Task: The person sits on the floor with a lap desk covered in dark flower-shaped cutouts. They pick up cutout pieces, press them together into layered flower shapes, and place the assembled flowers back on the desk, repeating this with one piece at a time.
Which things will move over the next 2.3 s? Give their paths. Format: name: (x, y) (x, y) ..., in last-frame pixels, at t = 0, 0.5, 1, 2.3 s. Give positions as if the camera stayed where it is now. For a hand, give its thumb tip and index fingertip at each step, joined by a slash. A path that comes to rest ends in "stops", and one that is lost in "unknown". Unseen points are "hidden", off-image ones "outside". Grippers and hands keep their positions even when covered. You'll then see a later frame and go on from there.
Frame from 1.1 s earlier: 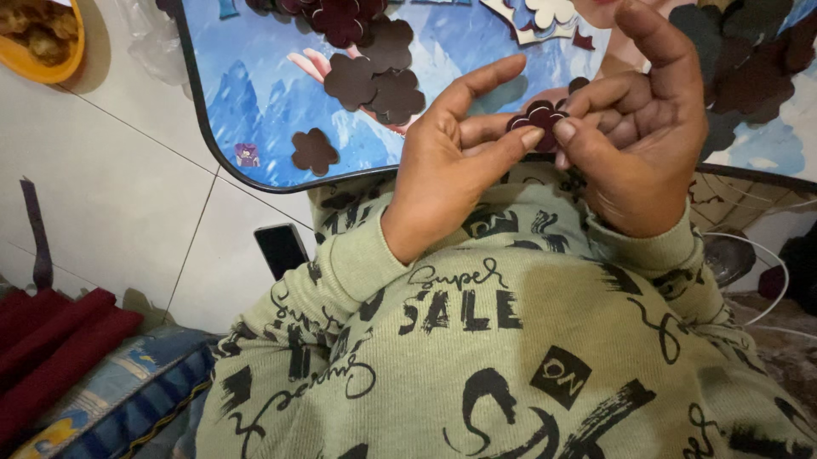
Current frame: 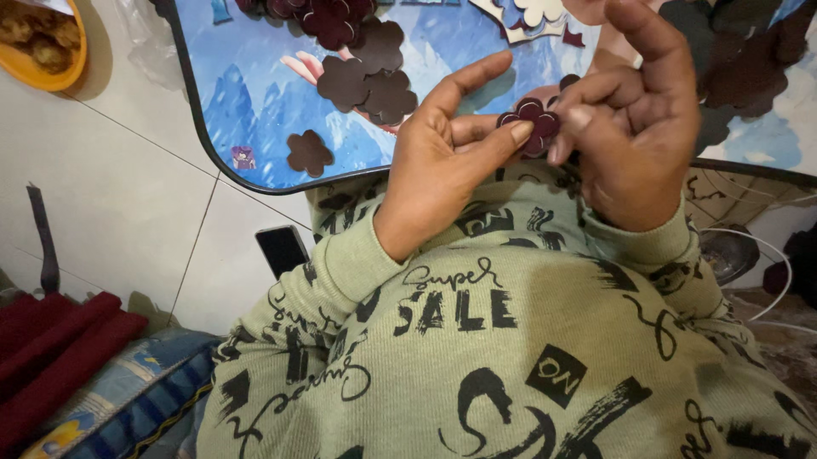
left hand: (520, 130)/(506, 57) (519, 131)/(504, 55) (524, 138)/(506, 56) outside
right hand: (575, 109)/(620, 12) (554, 115)/(616, 6) (558, 117)/(617, 11) (580, 103)/(622, 21)

